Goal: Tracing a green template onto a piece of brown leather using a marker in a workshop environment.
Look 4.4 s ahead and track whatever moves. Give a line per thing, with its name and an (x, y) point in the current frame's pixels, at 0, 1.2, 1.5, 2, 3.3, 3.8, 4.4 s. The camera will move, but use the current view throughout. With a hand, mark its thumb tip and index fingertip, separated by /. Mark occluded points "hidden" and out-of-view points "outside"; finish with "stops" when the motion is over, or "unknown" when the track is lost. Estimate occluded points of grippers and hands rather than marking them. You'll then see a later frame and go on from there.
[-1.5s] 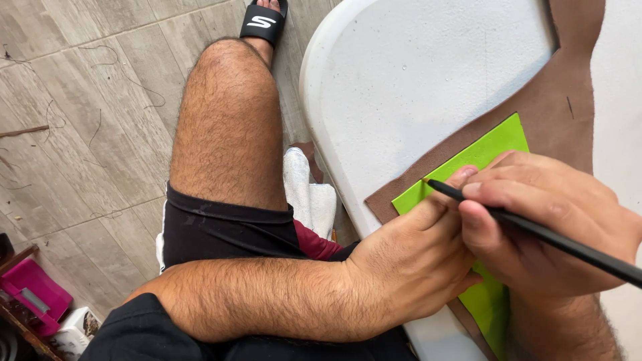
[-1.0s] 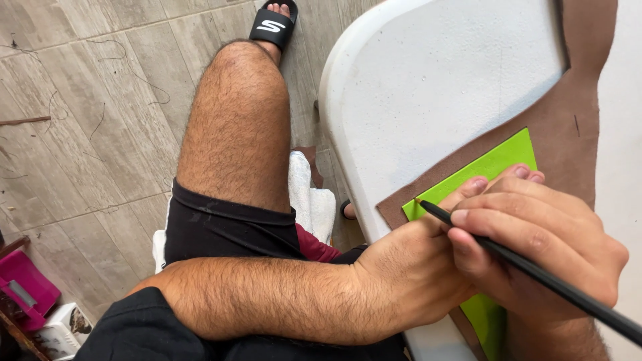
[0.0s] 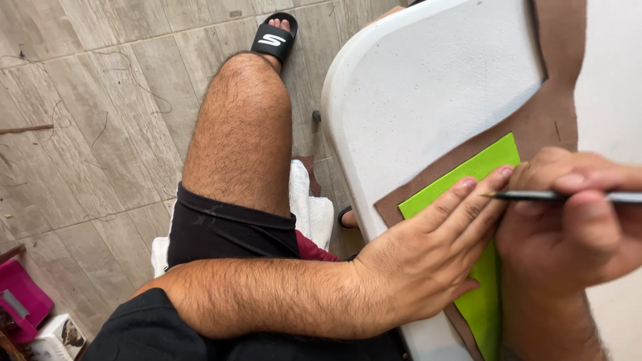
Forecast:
black marker pen with white end: (577, 197) (611, 245) (566, 247) (541, 255) (490, 265) (490, 268) (485, 270)
left hand: (480, 283)/(512, 199) (406, 210)/(454, 200) (404, 232)/(468, 201) (418, 193)/(435, 204) (416, 184)/(423, 181) (417, 183)/(420, 178) (415, 202)/(421, 189)
right hand: (585, 197)/(579, 188) (578, 235)/(568, 229) (503, 213)/(491, 207) (489, 222)/(475, 215) (447, 236)/(448, 223) (449, 243)/(451, 225) (441, 239)/(446, 227)

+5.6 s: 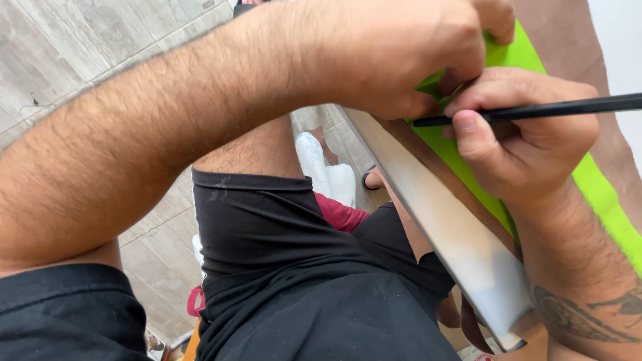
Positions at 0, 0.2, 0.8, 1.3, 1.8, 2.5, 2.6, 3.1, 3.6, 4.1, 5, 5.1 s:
black marker pen with white end: (532, 111) (541, 119) (549, 121) (547, 133) (551, 137) (555, 150) (555, 152) (555, 151) (564, 162) (573, 179) (556, 201) (560, 204)
left hand: (431, 105)/(423, 103) (431, 105)/(430, 98) (420, 106)/(421, 94) (449, 129)/(430, 110) (402, 100)/(405, 123) (382, 100)/(391, 121) (396, 106)/(404, 115) (402, 106)/(408, 129) (421, 120)/(419, 128) (434, 121)/(453, 119) (478, 179)/(447, 161) (478, 176)/(445, 160)
right hand: (460, 105)/(458, 108) (467, 110)/(462, 111) (476, 111)/(471, 119) (475, 124)/(469, 128) (485, 126)/(477, 129) (484, 133)/(481, 140) (485, 134)/(483, 142) (486, 135)/(484, 143) (491, 146)/(490, 154) (499, 160)/(498, 167) (493, 177)/(500, 189) (493, 178)/(502, 190)

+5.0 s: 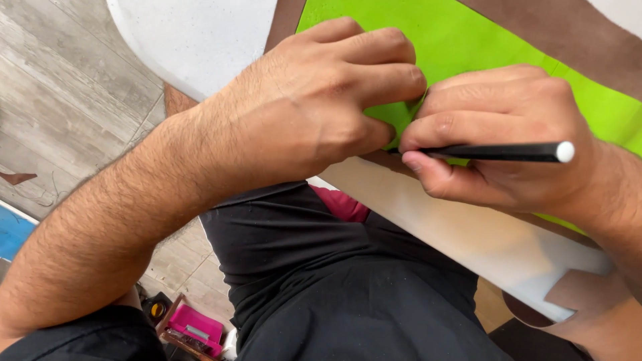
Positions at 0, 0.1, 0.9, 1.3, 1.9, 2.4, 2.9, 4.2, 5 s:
black marker pen with white end: (480, 151) (488, 153) (491, 168) (539, 161) (526, 166) (517, 174) (523, 182) (544, 185) (558, 198)
left hand: (397, 147)/(353, 139) (397, 143)/(350, 138) (407, 143)/(377, 137) (415, 149)/(382, 134) (413, 135)/(387, 136) (421, 149)/(387, 138) (423, 128)/(390, 129) (447, 141)/(422, 135) (471, 171)/(431, 152)
right hand: (399, 144)/(415, 154) (402, 144)/(420, 154) (404, 157)/(423, 159) (453, 155)/(459, 153) (439, 154)/(447, 160) (431, 155)/(444, 166) (438, 157)/(452, 172) (457, 165)/(474, 175) (472, 183)/(492, 185)

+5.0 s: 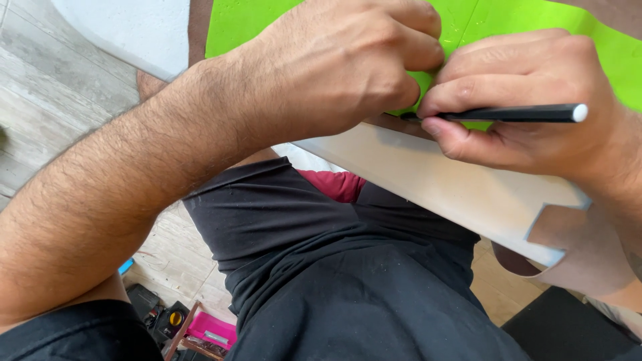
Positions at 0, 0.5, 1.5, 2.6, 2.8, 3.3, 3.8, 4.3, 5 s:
black marker pen with white end: (494, 114) (497, 113) (529, 117) (538, 133) (550, 135) (554, 141) (571, 154) (593, 162) (612, 173)
left hand: (418, 110)/(376, 97) (420, 111)/(379, 98) (440, 112)/(397, 99) (463, 124)/(423, 106) (465, 125)/(420, 109) (462, 120)/(438, 113) (499, 138)/(464, 121) (512, 161)/(471, 132) (525, 151)/(488, 133)
right hand: (411, 116)/(431, 115) (416, 115)/(433, 115) (445, 115)/(465, 126) (462, 131)/(472, 133) (469, 133)/(484, 138) (478, 140)/(486, 142) (496, 146)/(505, 150) (517, 153)/(528, 153) (539, 163)/(549, 164)

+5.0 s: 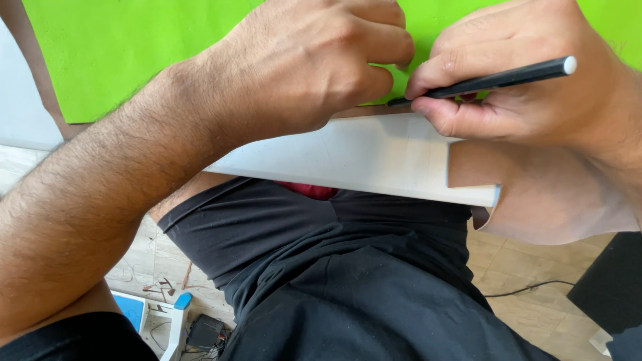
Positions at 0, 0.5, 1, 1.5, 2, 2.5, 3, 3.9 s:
black marker pen with white end: (481, 83) (500, 91) (516, 85) (530, 91) (554, 92) (568, 86) (585, 88) (598, 98)
left hand: (395, 93)/(346, 88) (422, 103)/(363, 88) (433, 96)/(385, 90) (447, 104)/(411, 94) (448, 108)/(427, 97) (429, 99)/(420, 96) (431, 76)/(423, 75) (442, 60)/(428, 74)
right hand: (405, 101)/(416, 98) (422, 103)/(432, 101) (442, 100)/(449, 97) (457, 104)/(461, 99) (475, 103)/(476, 102) (485, 103)/(478, 99) (497, 105)/(491, 101) (521, 112)/(510, 109)

